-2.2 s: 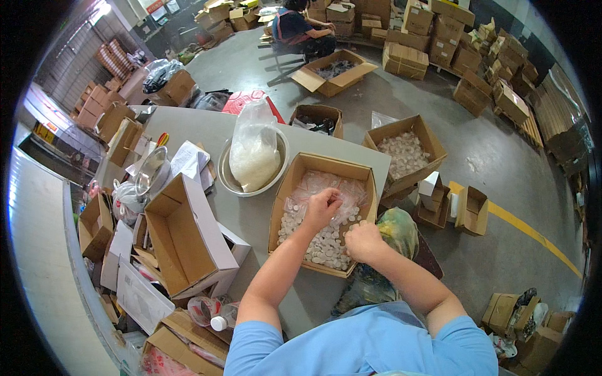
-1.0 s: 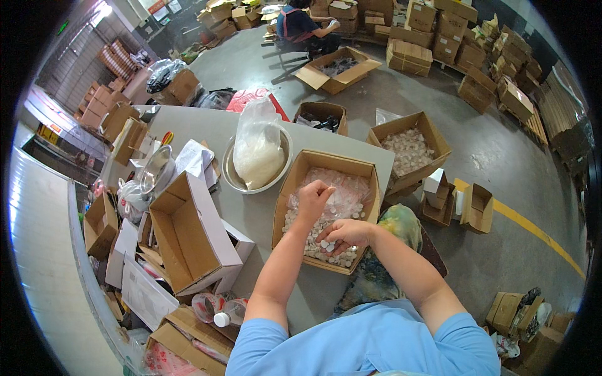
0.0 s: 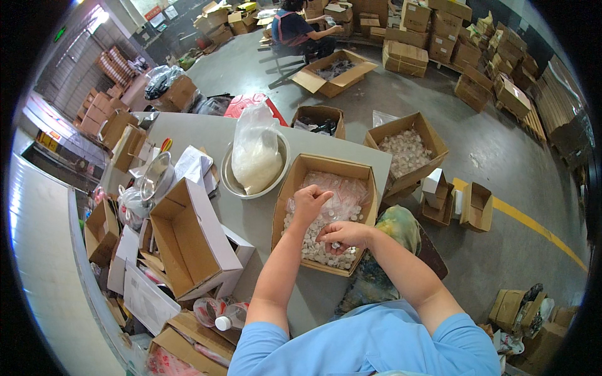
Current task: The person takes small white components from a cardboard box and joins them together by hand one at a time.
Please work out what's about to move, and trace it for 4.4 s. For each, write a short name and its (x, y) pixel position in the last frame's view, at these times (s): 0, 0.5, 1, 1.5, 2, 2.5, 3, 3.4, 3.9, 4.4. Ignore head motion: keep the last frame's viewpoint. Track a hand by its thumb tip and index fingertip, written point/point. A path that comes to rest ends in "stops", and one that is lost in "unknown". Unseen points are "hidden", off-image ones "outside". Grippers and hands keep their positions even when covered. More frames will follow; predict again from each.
small clear plastic bag: (330, 203) (330, 206) (338, 204) (339, 208) (336, 213) (335, 209) (337, 207) (336, 209) (400, 152) hidden
handful of small white discs: (336, 245) (350, 210) (351, 189) (341, 192) (336, 206) (335, 210) (335, 213) (335, 215) (400, 157) hidden
left hand: (329, 193)/(324, 195) (327, 194)/(325, 195) (334, 200)/(332, 200) (344, 215)/(343, 206) (345, 216)/(345, 200) (336, 201)/(337, 208) (333, 194)/(340, 200) (335, 195)/(335, 198) (338, 202)/(336, 196) (321, 193)/(320, 191)
right hand: (321, 237)/(318, 242) (345, 195)/(343, 199) (350, 171)/(346, 179) (346, 177)/(337, 184) (344, 189)/(328, 197) (339, 198)/(335, 196) (334, 208)/(336, 201) (339, 201)/(342, 197) (396, 144)/(399, 143) (346, 250)/(346, 242)

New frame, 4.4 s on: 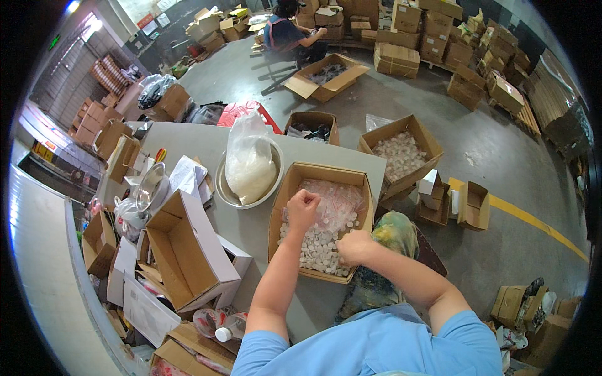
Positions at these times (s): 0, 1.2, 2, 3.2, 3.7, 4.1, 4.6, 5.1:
small clear plastic bag: (318, 204) (326, 208) (324, 208) (324, 216) (334, 218) stops
handful of small white discs: hidden (327, 248) (329, 249) (335, 218) (338, 203) (336, 210) (334, 217) (332, 225)
left hand: (317, 200)/(315, 198) (326, 203)/(325, 201) (323, 199)/(318, 202) (329, 205)/(323, 207) (341, 229)/(342, 219) (343, 228)/(344, 209) (331, 212)/(336, 215) (330, 202)/(332, 205)
right hand: (343, 257)/(344, 248) (321, 241)/(315, 249) (320, 241)/(314, 250) (334, 206)/(327, 215) (343, 191)/(332, 200) (344, 200)/(326, 211) (329, 219)/(328, 215) (336, 205)/(339, 202)

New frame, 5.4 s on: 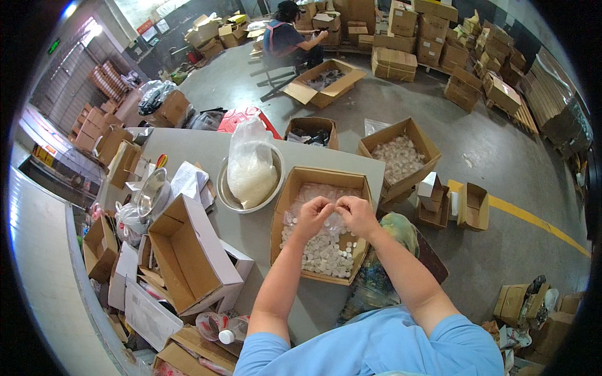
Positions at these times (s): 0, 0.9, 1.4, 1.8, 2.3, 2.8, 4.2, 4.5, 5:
small clear plastic bag: hidden (320, 211) (317, 206) (322, 207) (321, 205) (329, 215) (336, 221) stops
handful of small white discs: hidden hidden (331, 252) (329, 256) (329, 253) (344, 210) stops
left hand: (332, 205)/(333, 208) (318, 204)/(311, 207) (316, 197)/(312, 202) (321, 200)/(318, 198) (323, 199)/(319, 199) (329, 208)/(329, 207) (347, 228)/(344, 224) (341, 228)/(339, 225) (346, 228)/(345, 223)
right hand: (338, 207)/(340, 205) (340, 268)/(329, 257) (321, 239)/(316, 246) (326, 253)/(311, 246) (320, 242)/(314, 252) (349, 190)/(340, 199) (349, 192)/(336, 200) (356, 186)/(343, 196) (348, 189)/(341, 198)

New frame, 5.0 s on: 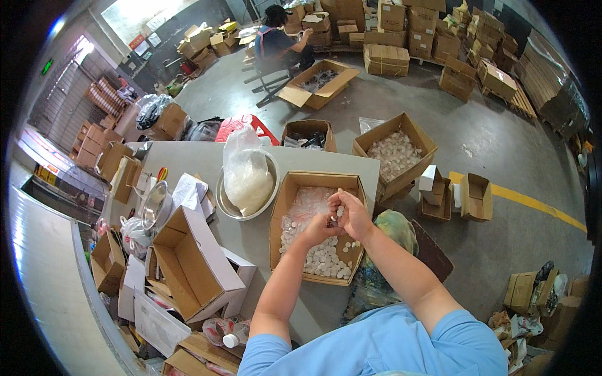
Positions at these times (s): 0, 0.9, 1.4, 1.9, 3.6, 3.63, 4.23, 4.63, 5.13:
handful of small white discs: (340, 211) (342, 217) (342, 209) (340, 209) hidden hidden (327, 227) (328, 226) hidden
left hand: (343, 229)/(342, 223) (340, 223)/(338, 223) (339, 222)/(339, 218) (340, 234)/(337, 223) (330, 224)/(330, 226) (329, 224)/(330, 226) (328, 210)/(328, 211) (327, 208)/(328, 211) (335, 226)/(336, 213)
right hand: (342, 190)/(335, 199) (343, 195)/(339, 204) (347, 187)/(341, 195) (346, 187)/(340, 196) (328, 222)/(322, 221) (328, 222)/(323, 221) (332, 213)/(335, 210) (335, 210)/(337, 209) (409, 230)/(388, 233)

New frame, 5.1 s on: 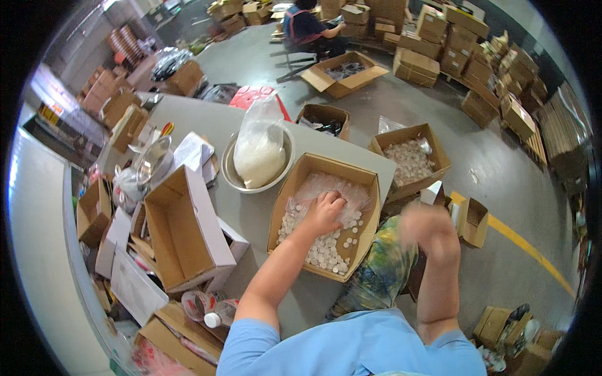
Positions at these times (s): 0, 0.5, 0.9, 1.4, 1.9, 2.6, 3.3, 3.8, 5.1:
small clear plastic bag: hidden (333, 197) (325, 188) (328, 188) (329, 196) (327, 197) (340, 204) (337, 203) (328, 204)
left hand: (340, 218)/(343, 205) (331, 192)/(330, 193) (321, 190)/(321, 185) (327, 189)/(325, 186) (328, 190)/(325, 190) (325, 190)/(322, 191) (337, 196)/(338, 194) (325, 196)/(326, 195) (326, 191)/(321, 197)
right hand: (433, 242)/(411, 240) outside outside (332, 264)/(324, 243) (325, 238)/(324, 242) (332, 212)/(322, 226) (343, 195)/(346, 198) (350, 190)/(352, 191) (332, 204)/(335, 210)

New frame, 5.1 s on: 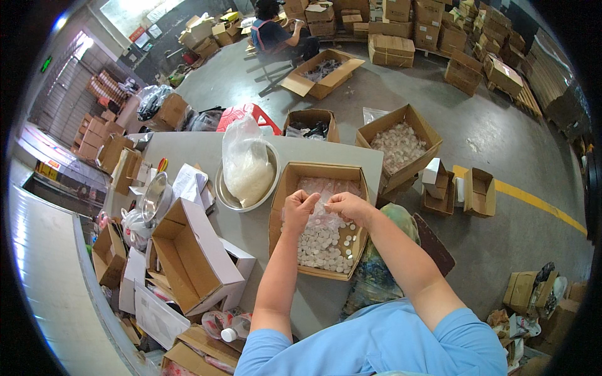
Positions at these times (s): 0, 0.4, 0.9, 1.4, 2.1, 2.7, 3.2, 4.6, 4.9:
handful of small white discs: hidden (342, 194) (337, 193) (336, 194) (327, 205) (307, 203) (308, 204) hidden hidden
left hand: (317, 195)/(313, 202) (314, 193)/(313, 198) (318, 199)/(319, 197) (337, 213)/(335, 212) (336, 210)/(335, 208) (301, 184)/(308, 200) (297, 184)/(310, 201) (318, 195)/(320, 198) (319, 195)/(321, 198)
right hand: (325, 207)/(329, 212) (348, 169)/(331, 183) (358, 163)/(328, 176) (346, 173)/(325, 184) (348, 179)/(326, 192) (335, 195)/(326, 188) (334, 199)/(334, 198) (323, 200)/(327, 197) (324, 199)/(327, 195)

